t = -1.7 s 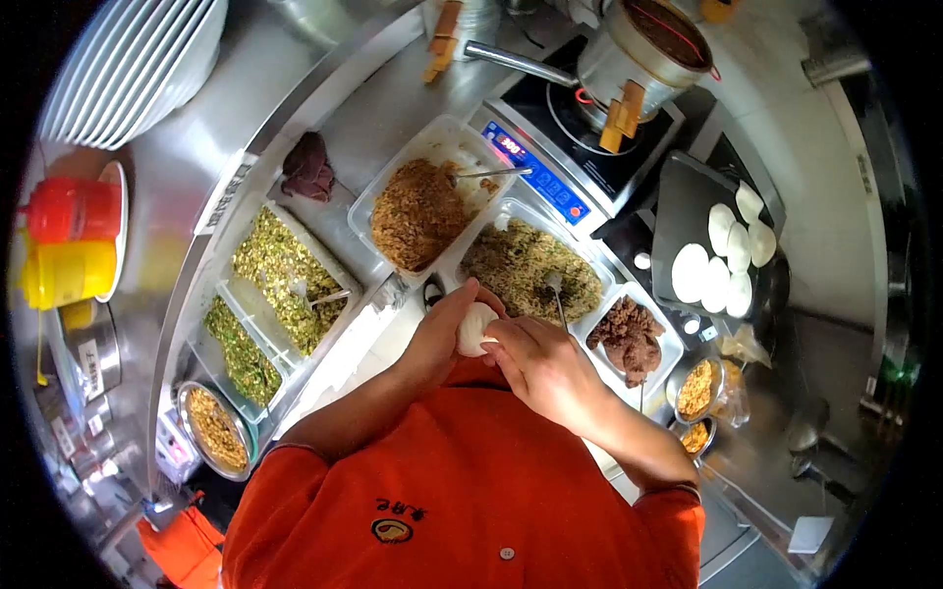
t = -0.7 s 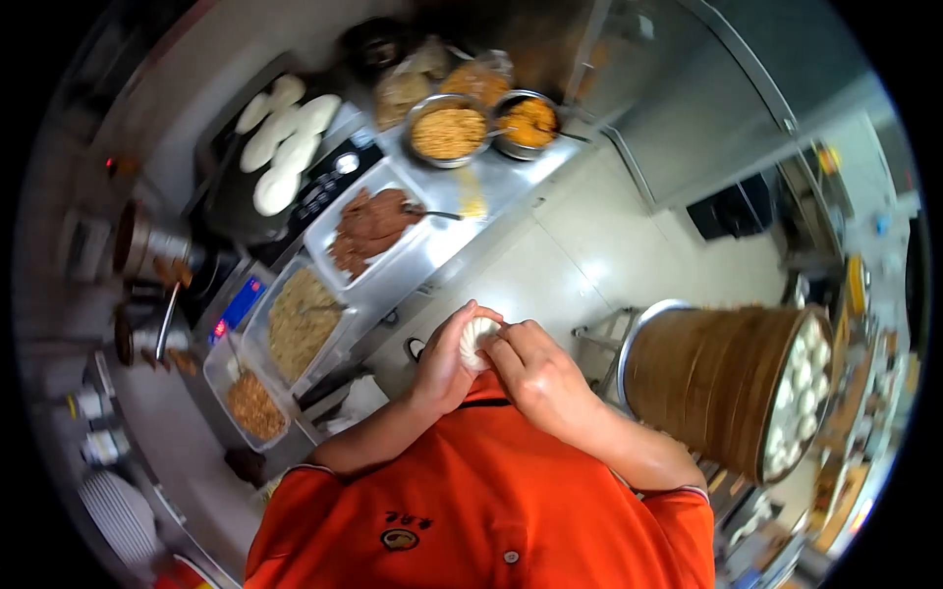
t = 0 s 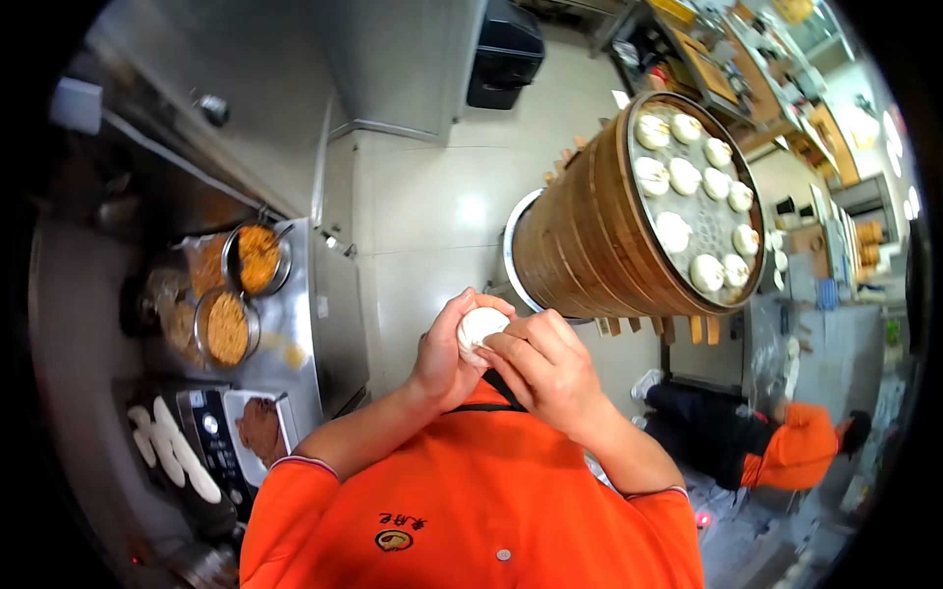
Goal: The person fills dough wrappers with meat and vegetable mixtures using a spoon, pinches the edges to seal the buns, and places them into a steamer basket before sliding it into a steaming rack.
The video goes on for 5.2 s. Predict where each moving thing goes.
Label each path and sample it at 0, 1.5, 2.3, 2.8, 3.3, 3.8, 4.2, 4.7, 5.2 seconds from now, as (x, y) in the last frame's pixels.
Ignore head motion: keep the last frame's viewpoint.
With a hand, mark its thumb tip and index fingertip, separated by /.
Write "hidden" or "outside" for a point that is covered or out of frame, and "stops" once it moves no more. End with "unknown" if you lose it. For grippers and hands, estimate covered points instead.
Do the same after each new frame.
white pleated bun: (480, 334) (747, 263) hidden hidden hidden hidden hidden hidden hidden
white dough wrapper for a bun: (173, 471) (173, 471) (173, 471) (173, 468) (153, 477) (151, 443) (155, 468) (179, 503) (213, 492)
left hand: (464, 288)/(505, 307) (634, 184)/(648, 206) (203, 429)/(201, 427) (164, 466)/(169, 474) (147, 481)/(148, 476) (147, 441)/(145, 444) (152, 469)/(150, 469) (176, 504)/(175, 506) (215, 502)/(218, 500)
right hand: (494, 363)/(497, 332) (744, 264)/(747, 251) (429, 380)/(422, 372) (291, 439)/(289, 429) (228, 409)/(227, 402) (178, 405)/(180, 400) (142, 460)/(145, 447) (145, 458)/(147, 453) (199, 491)/(199, 485)

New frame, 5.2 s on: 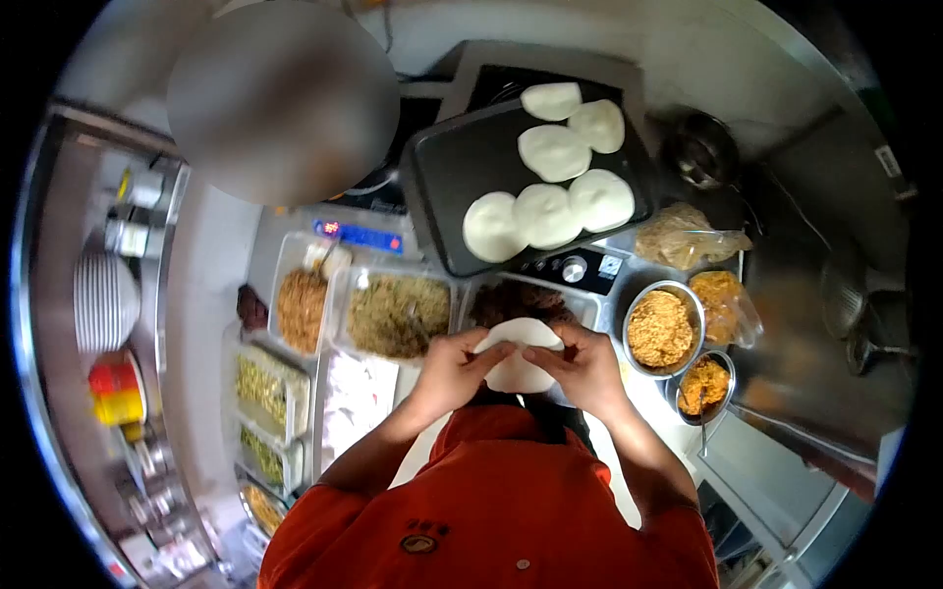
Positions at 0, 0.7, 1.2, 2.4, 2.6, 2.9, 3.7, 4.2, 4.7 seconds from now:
white dough wrapper for a bun: (519, 355) (317, 417) (256, 383) (274, 364) stops
metal spoon: (325, 257) (325, 257) (313, 265) hidden hidden (324, 273) (326, 291) (322, 275) (300, 256)
left hand: (501, 346)/(500, 340) (343, 389)/(369, 382) (282, 377)/(293, 365) (297, 365)/(305, 350) stops
right hand: (531, 345)/(535, 336) (341, 382)/(335, 360) (316, 264)/(321, 261) (316, 260)/(319, 259) (312, 267)/(314, 266) (319, 263)/(322, 261) (322, 281)/(329, 283) (322, 274)/(328, 276) (304, 253)/(305, 252)

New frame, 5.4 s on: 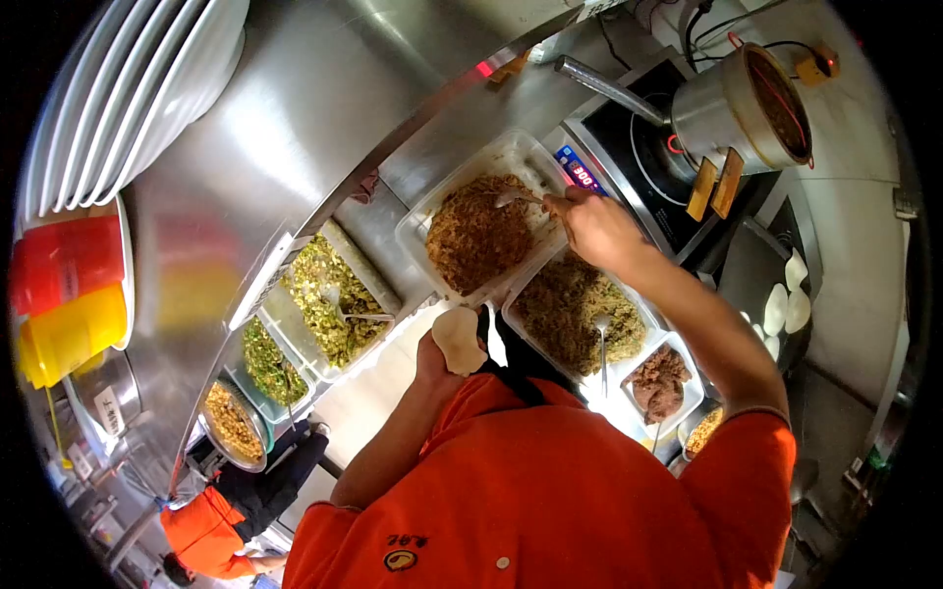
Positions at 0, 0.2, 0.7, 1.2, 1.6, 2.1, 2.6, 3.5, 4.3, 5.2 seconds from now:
white dough wrapper for a bun: (458, 340) (459, 340) (459, 340) (457, 340) (457, 340) (458, 338) (459, 338) (461, 339) (472, 271) (467, 303)
metal spoon: (526, 199) (522, 175) (533, 176) (545, 193) (529, 174) (544, 191) (549, 186) hidden (556, 283) (496, 342)
left hand: (441, 315)/(467, 305) (442, 316)/(468, 307) (444, 317)/(471, 308) (444, 316)/(468, 305) (441, 313)/(467, 303) (440, 312)/(467, 300) (444, 314)/(469, 305) (444, 313)/(469, 305) (446, 251)/(470, 229) (436, 267)/(473, 252)
right hand: (577, 221)/(551, 199) (561, 199)/(537, 178) (563, 200)/(552, 186) (579, 218)/(579, 218) (556, 195)/(556, 194) (566, 206)/(565, 206) (587, 226)/(588, 227) (566, 229)/(567, 228) (591, 301)/(569, 283) (557, 378)/(533, 363)

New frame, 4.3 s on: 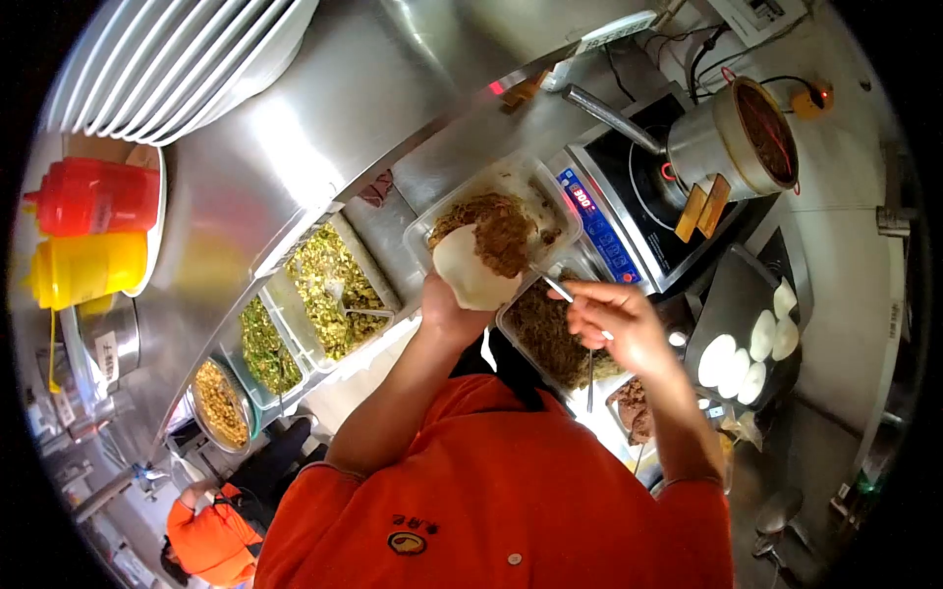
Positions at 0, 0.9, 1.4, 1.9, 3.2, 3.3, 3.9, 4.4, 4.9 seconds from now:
white dough wrapper for a bun: (473, 269) (467, 288) (475, 295) (466, 284) (453, 329) stops
metal spoon: (548, 281) (485, 335) (496, 319) (500, 315) (551, 238) (554, 215) (528, 250) (491, 277) (475, 258)
left hand: (451, 249)/(475, 231) (443, 254)/(477, 243) (440, 258)/(475, 248) (440, 263)/(468, 248) (434, 305)/(456, 300) stops
right hand: (579, 301)/(559, 282) (543, 367)/(522, 352) (545, 347)/(528, 333) (557, 337)/(533, 338) (573, 244)/(579, 249) (576, 232)/(578, 237) (552, 280)/(551, 281) (521, 303)/(523, 301) (512, 302)/(508, 273)

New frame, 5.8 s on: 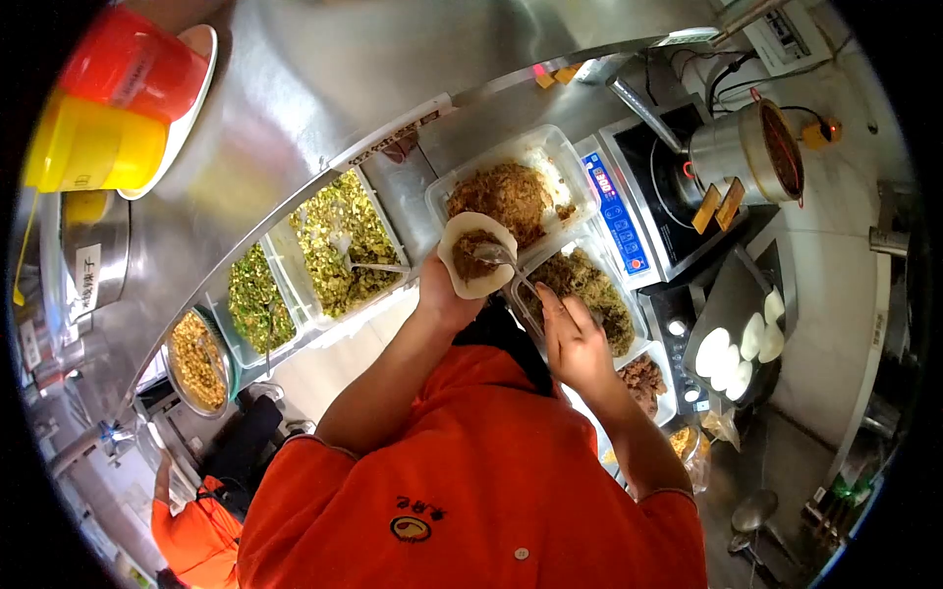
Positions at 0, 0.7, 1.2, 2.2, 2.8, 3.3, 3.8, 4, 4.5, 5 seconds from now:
white dough wrapper for a bun: (477, 255) (484, 256) (484, 267) (506, 312) (498, 326) (491, 326) (501, 328) (493, 329) (483, 326) (484, 317)
metal spoon: (513, 268) (502, 290) (498, 304) (542, 184) stops
left hand: (453, 230)/(482, 218) (448, 223)/(481, 213) (458, 235)/(492, 226) (492, 269)/(519, 276) (493, 282)/(517, 292) (486, 285)/(512, 294) (491, 286)/(515, 294) (490, 286)/(514, 297) (484, 282)/(506, 293) (479, 270)/(504, 293)
right hand: (552, 310)/(543, 286) (539, 328)/(531, 307) (549, 322)/(526, 324) (539, 303)/(541, 291) (532, 318)/(533, 297) (528, 319)/(527, 309) (528, 315)/(530, 298) (525, 320)/(519, 301) (526, 317)/(521, 304) (522, 310)/(515, 308)

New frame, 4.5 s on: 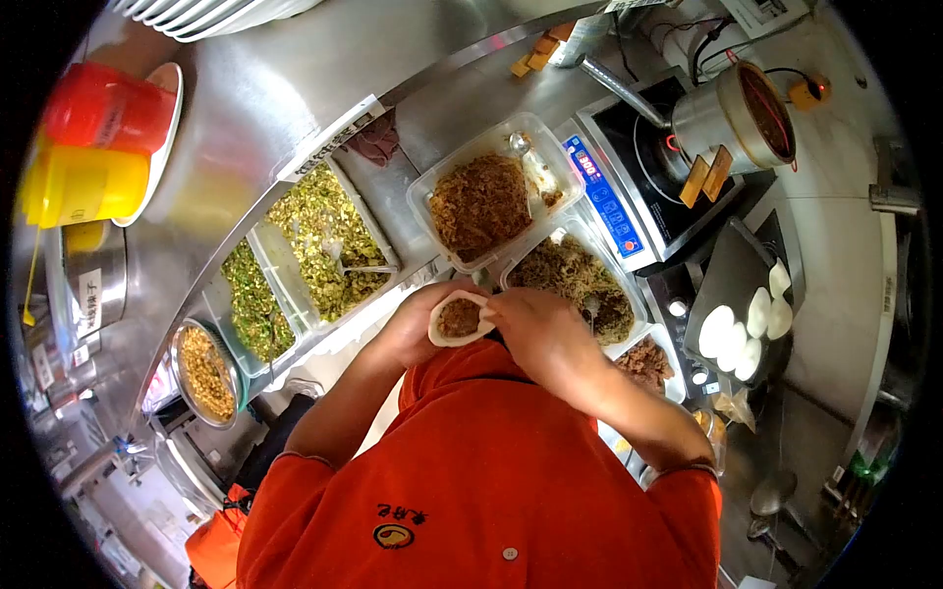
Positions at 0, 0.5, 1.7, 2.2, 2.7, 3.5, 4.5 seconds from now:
white dough wrapper for a bun: (460, 318) (458, 310) (447, 316) (449, 318) (464, 324) (594, 358) outside
left hand: (460, 275)/(484, 284) (453, 263)/(479, 284) (427, 267)/(464, 286) (425, 261)/(466, 282) (443, 264)/(483, 289) (593, 308)/(605, 339) outside
right hand: (499, 306)/(494, 294) (493, 300)/(488, 298) (478, 316)/(466, 295) (479, 312)/(475, 305) (493, 324)/(491, 310) (614, 385)/(627, 361) outside

